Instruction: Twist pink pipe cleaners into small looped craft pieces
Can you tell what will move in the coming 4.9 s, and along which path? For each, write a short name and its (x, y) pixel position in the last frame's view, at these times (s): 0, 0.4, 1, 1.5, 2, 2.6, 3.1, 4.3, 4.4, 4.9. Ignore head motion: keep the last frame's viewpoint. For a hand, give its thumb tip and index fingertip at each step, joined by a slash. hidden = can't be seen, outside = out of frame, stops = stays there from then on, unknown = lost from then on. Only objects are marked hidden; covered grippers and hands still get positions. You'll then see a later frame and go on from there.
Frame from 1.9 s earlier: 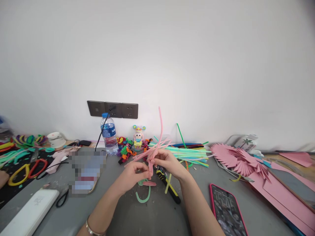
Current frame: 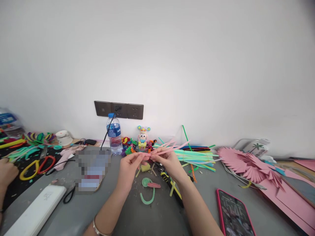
pink pipe cleaner: (152, 155) (150, 161) (149, 159) (157, 162) (155, 158) (153, 155) (153, 154) (154, 158) (152, 153) (152, 162)
left hand: (144, 154)/(147, 156) (142, 153)/(142, 152) (146, 155)/(142, 156) (158, 178)/(149, 172) (155, 167)/(156, 170) (148, 164)/(152, 169) (150, 162)/(154, 162) (150, 163)/(149, 170) (148, 158)/(149, 162) (144, 154)/(146, 157)
right hand: (151, 154)/(152, 155) (146, 157)/(144, 160) (150, 160)/(148, 161) (157, 169)/(156, 170) (153, 159)/(154, 162) (150, 155)/(153, 156) (152, 153)/(153, 155) (154, 158)/(154, 161) (155, 153)/(155, 155) (147, 158)/(146, 161)

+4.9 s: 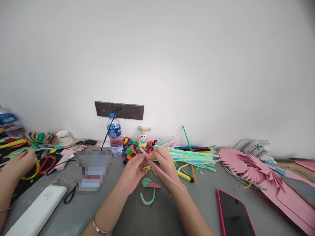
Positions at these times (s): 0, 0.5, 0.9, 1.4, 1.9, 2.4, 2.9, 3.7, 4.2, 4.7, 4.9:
pink pipe cleaner: (152, 163) (151, 163) (147, 157) (150, 157) (157, 166) (155, 164) (153, 161) (146, 161) (144, 157) (148, 158) (147, 157)
left hand: (145, 154)/(146, 157) (145, 155)/(146, 153) (145, 155)/(145, 153) (147, 156)/(147, 158) (158, 175)/(158, 182) (158, 171)/(159, 179) (152, 166)/(155, 176) (142, 153)/(143, 154) (142, 154)/(143, 153) (147, 157)/(146, 158) (145, 156)/(145, 157)
right hand: (148, 158)/(147, 162) (147, 160)/(146, 163) (149, 158)/(145, 160) (151, 157)/(149, 160) (156, 166)/(156, 167) (155, 163)/(156, 163) (153, 158)/(154, 159) (147, 159)/(143, 162) (146, 158)/(145, 161) (154, 159)/(154, 162) (154, 157)/(154, 161)

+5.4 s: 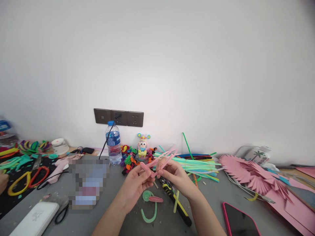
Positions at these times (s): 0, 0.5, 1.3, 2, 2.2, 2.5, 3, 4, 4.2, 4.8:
pink pipe cleaner: (152, 172) (150, 171) (151, 173) (156, 179) (156, 172) (153, 169) (154, 169) (152, 173) (152, 173) (153, 183)
left hand: (151, 170)/(153, 171) (151, 169)/(150, 169) (152, 172)/(149, 169) (162, 188)/(158, 183) (160, 179)/(158, 179) (157, 178)/(158, 183) (156, 171)/(159, 178) (153, 171)/(151, 176) (156, 175)/(155, 176) (163, 197)/(158, 173)
right hand: (159, 170)/(159, 172) (157, 166)/(157, 169) (157, 167)/(157, 171) (155, 174)/(157, 175) (155, 168)/(157, 168) (152, 166)/(154, 166) (156, 164)/(156, 166) (159, 162)/(159, 167) (158, 165)/(158, 169) (152, 182)/(153, 183)

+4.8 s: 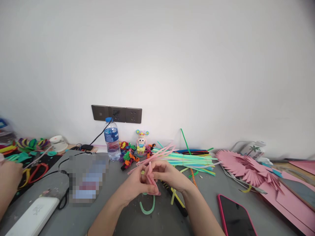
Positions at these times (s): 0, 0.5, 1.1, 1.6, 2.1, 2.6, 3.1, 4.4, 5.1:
pink pipe cleaner: (151, 177) (151, 166) (149, 163) (149, 164) (146, 163) (149, 167) (148, 169) (147, 164) (147, 162)
left hand: (161, 190)/(156, 168) (154, 172)/(153, 175) (150, 168)/(154, 170) (153, 171)/(153, 164) (146, 162)/(145, 161) (152, 167)/(152, 169) (152, 166)/(152, 171) (143, 160)/(143, 161) (148, 166)/(146, 164)
right hand: (150, 176)/(151, 177) (149, 161)/(151, 163) (149, 157)/(153, 160) (152, 157)/(154, 159) (151, 161)/(153, 166) (157, 153)/(160, 160) (150, 160)/(151, 161) (145, 166)/(146, 168) (154, 161)/(153, 162)

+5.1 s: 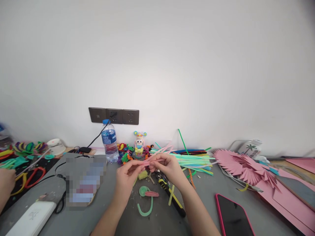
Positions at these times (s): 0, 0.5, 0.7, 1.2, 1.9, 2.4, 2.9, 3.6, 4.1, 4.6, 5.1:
pink pipe cleaner: (144, 163) (150, 167) (154, 177) (150, 177) (142, 163) (141, 162) (144, 163) (145, 162) (144, 163) (141, 163) (138, 163)
left hand: (145, 167)/(143, 165) (149, 170)/(149, 172) (154, 177)/(153, 185) (153, 176)/(150, 181) (141, 162)/(140, 163) (138, 160)/(137, 160) (144, 163)/(143, 164) (145, 165)/(145, 168) (143, 163)/(142, 162) (144, 163)/(142, 165) (140, 161)/(140, 164)
right hand: (151, 162)/(151, 163) (152, 160)/(151, 166) (154, 169)/(154, 174) (149, 172)/(151, 173) (143, 166)/(141, 168) (141, 167)/(138, 167) (147, 163)/(146, 169) (145, 162)/(147, 165) (145, 164)/(147, 171) (144, 164)/(146, 171) (149, 200)/(153, 193)

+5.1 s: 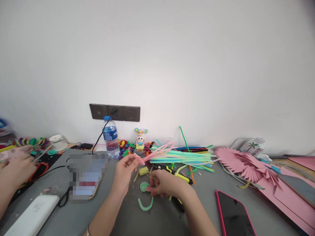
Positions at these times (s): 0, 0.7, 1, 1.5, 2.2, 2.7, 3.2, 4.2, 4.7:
pink pipe cleaner: (139, 159) (147, 165) (150, 168) (151, 169) (149, 173) (149, 173) (148, 172) (146, 170) (147, 173)
folded pink pipe cleaner piece: (151, 189) (153, 166) (154, 168) (155, 169) (153, 173) (159, 189) stops
pink pipe cleaner: hidden hidden hidden hidden hidden hidden (159, 151) (167, 160) (168, 150)
left hand: (140, 157)/(141, 160) (149, 164)/(149, 166) (151, 166)/(153, 170) (152, 166)/(154, 171) (154, 169)/(153, 178) (153, 168)/(154, 172) (150, 164)/(154, 165) (150, 162)/(147, 172) (159, 171)/(161, 178)
right hand: (150, 195)/(154, 188) (149, 165)/(153, 171) (151, 166)/(154, 171) (152, 167)/(155, 170) (151, 169)/(154, 169) (154, 162)/(154, 162) (150, 158)/(151, 157) (163, 146)/(166, 139) (161, 147)/(167, 139)

